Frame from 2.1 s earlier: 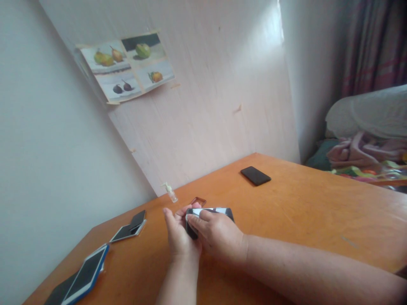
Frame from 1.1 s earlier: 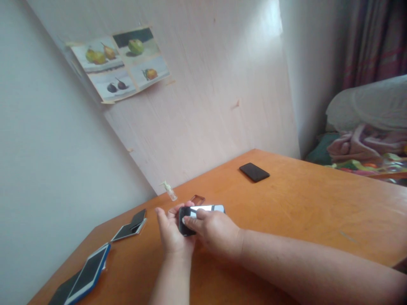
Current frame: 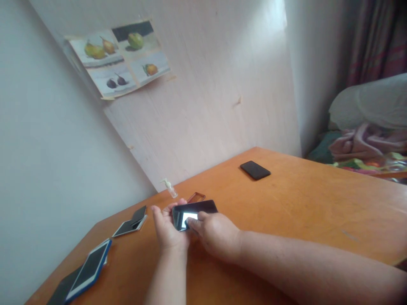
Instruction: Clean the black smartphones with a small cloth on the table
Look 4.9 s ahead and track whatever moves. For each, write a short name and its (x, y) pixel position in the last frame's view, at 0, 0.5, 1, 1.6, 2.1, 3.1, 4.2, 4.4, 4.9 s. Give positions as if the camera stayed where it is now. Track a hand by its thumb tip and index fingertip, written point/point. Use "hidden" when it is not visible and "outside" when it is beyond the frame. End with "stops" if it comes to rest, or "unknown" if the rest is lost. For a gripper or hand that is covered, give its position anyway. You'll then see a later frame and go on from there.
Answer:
black smartphone: hidden (195, 214) (201, 216) (196, 216) (196, 217) hidden (211, 210) (211, 211) (214, 212)
small white cloth: (189, 221) (197, 215) (191, 221) (204, 214) (199, 219) (214, 211) (219, 202) (216, 205) (223, 200)
right hand: (200, 234)/(193, 225) (203, 226)/(199, 221) (201, 230)/(197, 229) (208, 223)/(206, 223) (207, 223)/(205, 224) (218, 212)/(220, 219) (220, 204)/(222, 208) (219, 205)/(221, 209) (223, 200)/(225, 204)

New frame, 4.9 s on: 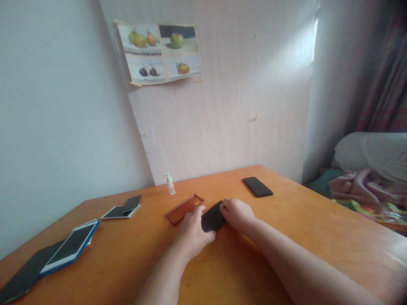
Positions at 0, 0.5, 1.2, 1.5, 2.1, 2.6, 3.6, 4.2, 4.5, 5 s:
small white cloth: (222, 208) (216, 215) (229, 204) (229, 203) (230, 204) (230, 201) (229, 202) (224, 205) (225, 204) (223, 210)
left hand: (215, 233)/(209, 210) (214, 236)/(210, 211) (210, 230)/(211, 205) (210, 229)/(210, 206) (195, 207)/(194, 217) (199, 208)/(196, 217) (194, 205)/(193, 211) (190, 202)/(189, 209) stops
right hand: (223, 208)/(223, 213) (220, 215)/(220, 216) (225, 203)/(227, 206) (225, 203)/(228, 206) (227, 203)/(228, 205) (226, 201)/(229, 205) (226, 202)/(231, 209) (224, 209)/(229, 212) (225, 210)/(229, 212) (226, 217)/(227, 216)

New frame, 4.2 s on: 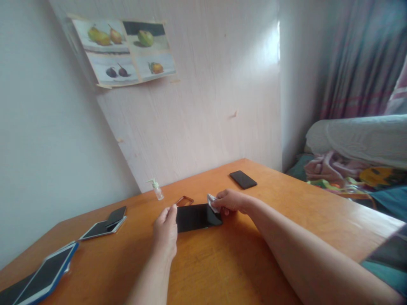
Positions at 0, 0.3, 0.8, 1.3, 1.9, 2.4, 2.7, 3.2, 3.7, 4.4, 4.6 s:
black smartphone: (198, 217) (197, 216) (197, 216) (196, 217) (196, 217) (196, 216) (200, 218) (203, 224) (203, 223) (204, 223) (200, 227)
small white cloth: (213, 202) (213, 202) (212, 207) (211, 212) (210, 214) (209, 209) (210, 212) (211, 212) (203, 223) (217, 208) (211, 211)
left hand: (177, 206)/(178, 212) (177, 205)/(178, 211) (175, 205)/(176, 211) (173, 205)/(174, 209) (172, 205)/(174, 212) (174, 210)/(177, 210) (181, 214)/(184, 216) (197, 222)/(190, 227) (204, 240)/(195, 230) (203, 242)/(193, 223) (197, 245)/(187, 218)
right hand: (213, 206)/(218, 208) (214, 207)/(218, 208) (216, 214)/(217, 213) (216, 219)/(214, 216) (215, 221)/(210, 214) (213, 211)/(207, 204) (217, 211)/(213, 213) (212, 212)/(215, 213) (212, 224)/(214, 228) (217, 206)/(217, 208) (213, 210)/(215, 216)

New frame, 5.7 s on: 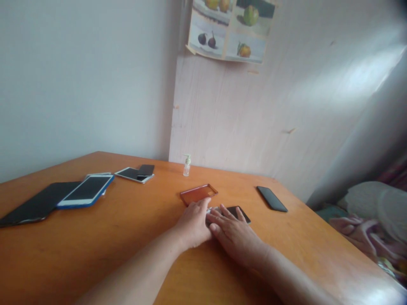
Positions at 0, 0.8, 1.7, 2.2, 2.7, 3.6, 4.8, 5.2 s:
small white cloth: (211, 211) (234, 206) (239, 212) (234, 209) (217, 209) (235, 203) (237, 217) (240, 221)
left hand: (214, 228)/(211, 201) (217, 232)/(213, 203) (217, 234)/(214, 213) (216, 233)/(214, 213) (215, 230)/(213, 209) (216, 233)/(208, 200) (219, 234)/(211, 218) (219, 233)/(211, 217)
right hand: (214, 224)/(207, 215) (228, 220)/(226, 210) (242, 230)/(233, 216) (237, 225)/(230, 215) (222, 220)/(213, 216) (231, 211)/(227, 207) (244, 228)/(236, 224) (246, 229)/(246, 234)

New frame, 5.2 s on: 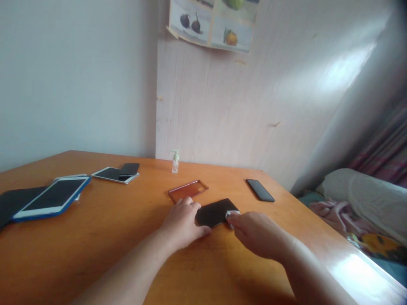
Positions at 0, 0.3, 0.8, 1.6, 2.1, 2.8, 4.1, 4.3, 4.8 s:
small white cloth: (231, 215) (230, 213) (222, 214) (218, 212) (218, 212) (206, 212) (216, 208) (217, 207) (224, 214)
left hand: (210, 230)/(202, 214) (210, 230)/(201, 214) (207, 230)/(201, 216) (206, 230)/(202, 214) (208, 230)/(201, 214) (206, 227)/(199, 197) (215, 235)/(203, 216) stops
right hand: (237, 223)/(236, 228) (235, 219)/(234, 225) (225, 223)/(222, 228) (224, 224)/(219, 228) (221, 224)/(215, 226) (207, 221)/(203, 228) (216, 217)/(213, 223) (218, 216)/(216, 222) (225, 219)/(225, 228)

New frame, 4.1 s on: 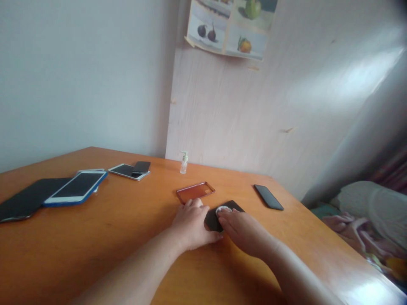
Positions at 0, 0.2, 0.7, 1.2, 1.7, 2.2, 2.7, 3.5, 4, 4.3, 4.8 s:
small white cloth: (223, 210) (224, 210) (231, 217) (236, 216) (235, 205) (229, 207) (212, 208) (234, 206) (234, 207) (228, 210) (233, 210)
left hand: (221, 238)/(210, 217) (219, 235)/(210, 218) (218, 234)/(210, 219) (215, 234)/(211, 219) (216, 233)/(210, 219) (215, 234)/(209, 220) (214, 232)/(209, 201) (215, 233)/(209, 209) (215, 235)/(209, 217) (215, 234)/(210, 216) (215, 231)/(210, 215)
right hand: (223, 219)/(219, 225) (225, 219)/(223, 225) (232, 222)/(231, 231) (237, 220)/(236, 229) (241, 215)/(237, 219) (229, 216)/(225, 216) (217, 216)/(211, 211) (230, 216)/(226, 211) (231, 220)/(226, 216) (234, 220)/(225, 222) (235, 211)/(233, 212)

